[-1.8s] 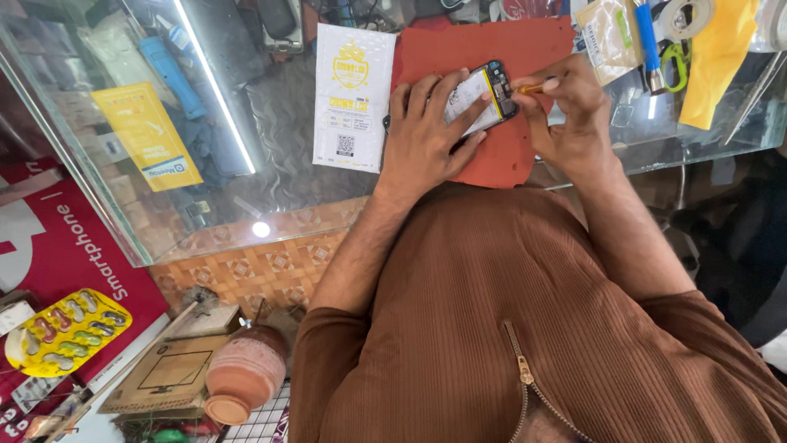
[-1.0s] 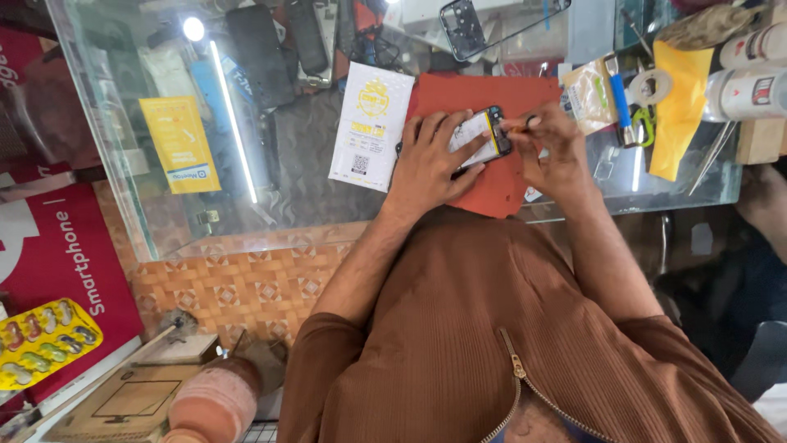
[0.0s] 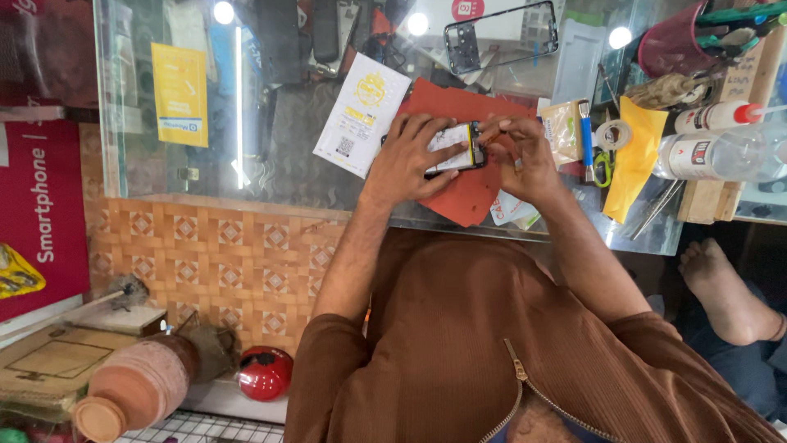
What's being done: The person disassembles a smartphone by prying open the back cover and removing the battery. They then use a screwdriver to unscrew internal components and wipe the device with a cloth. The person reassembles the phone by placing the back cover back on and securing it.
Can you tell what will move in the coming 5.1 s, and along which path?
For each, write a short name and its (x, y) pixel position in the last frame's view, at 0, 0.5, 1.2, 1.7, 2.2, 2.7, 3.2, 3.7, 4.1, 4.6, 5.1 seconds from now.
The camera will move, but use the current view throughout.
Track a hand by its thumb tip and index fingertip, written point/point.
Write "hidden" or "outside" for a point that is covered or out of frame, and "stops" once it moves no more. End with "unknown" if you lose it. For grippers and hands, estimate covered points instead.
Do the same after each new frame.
orange precision screwdriver: (496, 133) (477, 134) (498, 129) (476, 150) (476, 153) (478, 156) (473, 160) (460, 162) (469, 156) (467, 158) (460, 165)
opened smartphone with exposed battery: (437, 148) (418, 140) (405, 135) stops
white packet with yellow logo and QR code: (362, 114) (362, 114) (362, 114) (362, 114) (362, 114) (362, 114) (362, 114) (362, 114) (362, 114) (327, 97) (325, 100)
left hand: (460, 175)/(470, 141) (443, 169)/(455, 138) (457, 144)/(456, 136) (430, 145)/(417, 135) (430, 149)/(417, 139) (407, 125)/(403, 115) (406, 131)/(402, 122) (407, 135)/(403, 126) (390, 125)/(389, 111) (360, 111)/(370, 99) (416, 148)/(418, 135)
right hand: (484, 141)/(499, 118) (466, 143)/(486, 114) (487, 136)/(531, 108) (466, 158)/(492, 140) (467, 161)/(489, 147) (470, 162)/(495, 151) (465, 163)/(483, 155) (456, 171)/(470, 159) (457, 163)/(478, 147) (462, 167)/(472, 156) (470, 175)/(470, 155)

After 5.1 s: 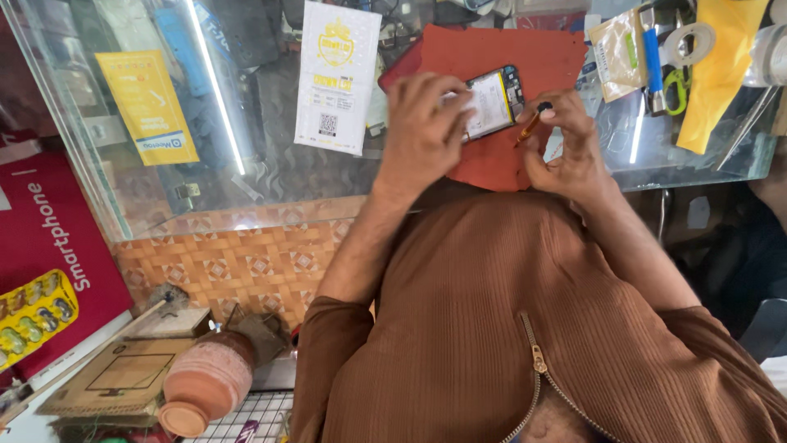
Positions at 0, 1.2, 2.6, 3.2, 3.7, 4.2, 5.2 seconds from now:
orange precision screwdriver: (530, 126) (571, 111) (544, 116) (545, 117) (557, 107) (594, 98) (581, 96)
opened smartphone with exposed battery: (475, 106) (475, 106) (475, 106) (464, 106) (465, 107) (461, 107) (457, 105)
left hand: (466, 114)/(469, 97) (431, 78)/(420, 69) (418, 111)/(416, 102) (508, 135)/(510, 116) (508, 138)/(513, 113) (516, 124)/(517, 113) (506, 104)/(508, 94)
right hand: (538, 133)/(551, 114) (550, 118)/(608, 101) (537, 125)/(558, 110) (536, 122)/(567, 111) (535, 113)/(582, 93) (567, 106)/(632, 77) (560, 111)/(624, 79)

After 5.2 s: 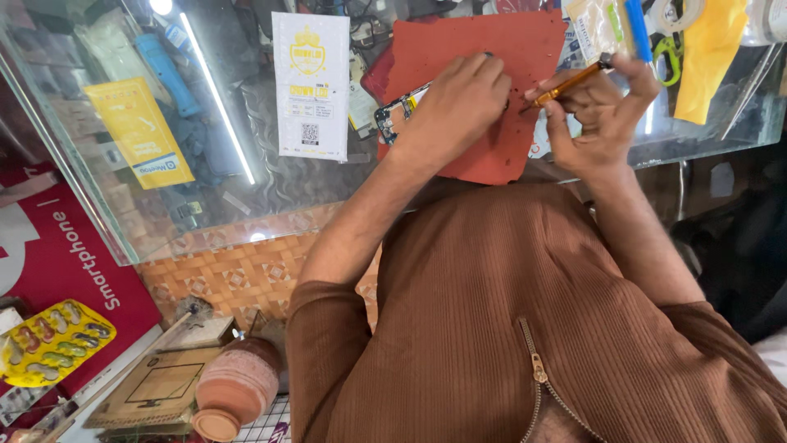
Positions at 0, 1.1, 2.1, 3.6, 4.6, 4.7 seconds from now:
orange precision screwdriver: (567, 84) (537, 97) (570, 81) (521, 82) (582, 44) (580, 67)
opened smartphone with exposed battery: (439, 105) (442, 104) (443, 105) (446, 105) (475, 99) (477, 101)
left hand: (492, 98)/(493, 87) (492, 114)/(493, 103) (498, 112)/(487, 103) (323, 104)/(312, 95) (453, 143)/(440, 72) (452, 144)/(438, 71)
right hand: (547, 101)/(610, 63) (521, 105)/(558, 88) (550, 93)/(612, 64) (519, 92)/(543, 74) (573, 82)/(577, 69) (579, 90)/(584, 77)

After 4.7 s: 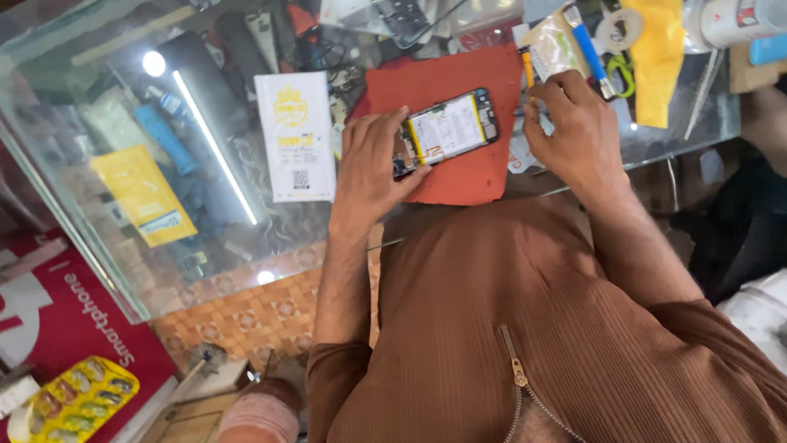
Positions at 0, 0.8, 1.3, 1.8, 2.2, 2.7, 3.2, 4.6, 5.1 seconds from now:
roll of white tape: (620, 30) (620, 30) (610, 43) (536, 170) (549, 137) (566, 137) (555, 175) (349, 145) hidden
short strip of white tape: hidden hidden hidden hidden hidden hidden hidden (534, 55) (498, 10)
left hand: (426, 171)/(401, 110) (430, 174)/(402, 124) (414, 177)/(386, 137) (530, 188)/(535, 143) (551, 166)/(544, 143) (559, 160)/(565, 139) (546, 186)/(567, 164) (356, 143)/(349, 127) (360, 109)/(317, 86)
right hand: (533, 109)/(535, 98) (628, 102)/(628, 95) (635, 67)/(629, 55) (559, 177)/(547, 162) (568, 154)/(573, 135) (576, 147)/(586, 143) (588, 162)/(593, 165) (543, 51)/(557, 51) (487, 4)/outside

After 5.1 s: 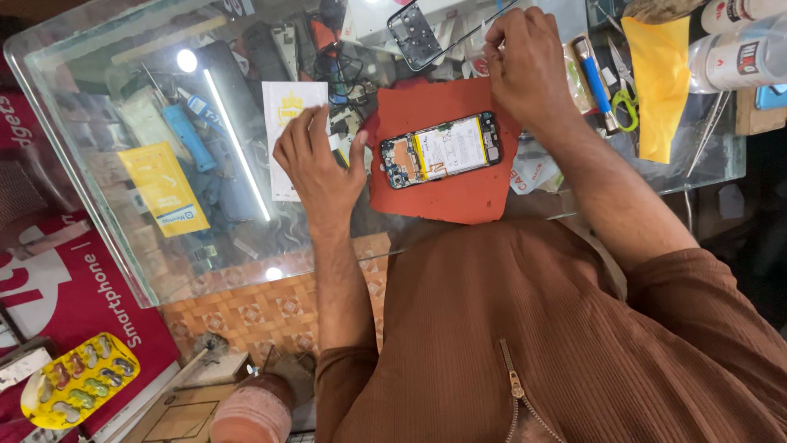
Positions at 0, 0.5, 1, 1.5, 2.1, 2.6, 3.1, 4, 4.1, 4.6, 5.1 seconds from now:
hollow black phone frame: (451, 21) (451, 21) (451, 23) (437, 14) (447, 120) (435, 181) (447, 184) (467, 207) (469, 203) (484, 232) (494, 237)
short strip of white tape: (499, 47) (513, 46) (513, 48) (545, 37) (517, 66) (499, 123) (491, 126) (505, 140) (504, 157) (515, 220) (529, 216)
left hand: (363, 130)/(324, 106) (415, 22)/outside (436, 18)/outside (443, 18)/outside (476, 158)/(461, 125) (394, 158)/(396, 130) (407, 170)/(409, 134) (370, 237)/(419, 174) (397, 248)/(409, 170) (479, 216)/(467, 188) (474, 228)/(477, 214)
right hand: (489, 41)/(489, 27) (508, 48)/(522, 37) (504, 55)/(524, 39) (516, 53)/(549, 30) (492, 110)/(519, 75) (484, 166)/(509, 130) (482, 174)/(506, 130) (497, 174)/(525, 139) (504, 180)/(528, 152) (502, 229)/(526, 220) (516, 245)/(541, 210)

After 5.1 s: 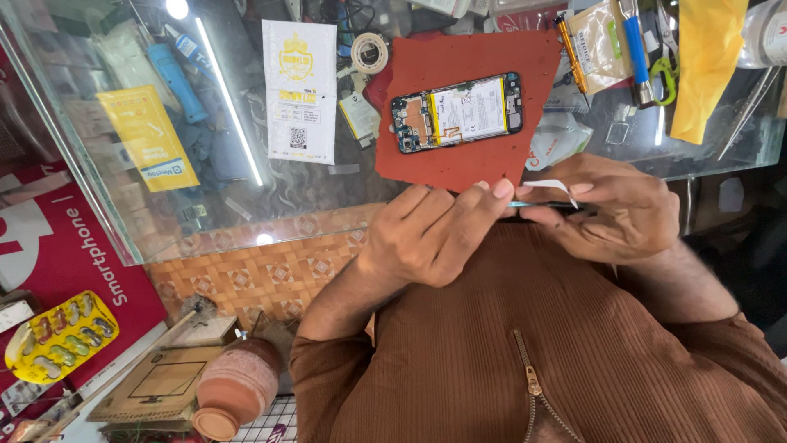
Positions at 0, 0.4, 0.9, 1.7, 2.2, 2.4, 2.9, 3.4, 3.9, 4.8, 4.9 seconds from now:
hollow black phone frame: (507, 209) (512, 208) (506, 212) (497, 227) (494, 240) (494, 242) (495, 244) (505, 244) (506, 237) (511, 242) (511, 242)
short strip of white tape: (552, 187) (541, 182) (537, 190) (536, 197) (510, 169) (507, 186) (505, 201) (531, 215) (508, 224) (509, 224) (514, 225)
left hand: (488, 197)/(498, 178) (483, 204)/(505, 192) (494, 207)/(494, 182) (495, 213)/(497, 176) (488, 215)/(489, 178) (488, 219)/(486, 181) (491, 221)/(483, 203) (505, 238)/(492, 233) (498, 239)/(507, 231) (498, 232)/(502, 219) (505, 233)/(500, 218)
right hand: (531, 219)/(570, 179) (533, 209)/(574, 170) (527, 220)/(568, 184) (521, 212)/(554, 186) (512, 214)/(541, 166) (507, 225)/(533, 188) (517, 228)/(526, 200) (552, 214)/(548, 209) (523, 221)/(534, 234) stops

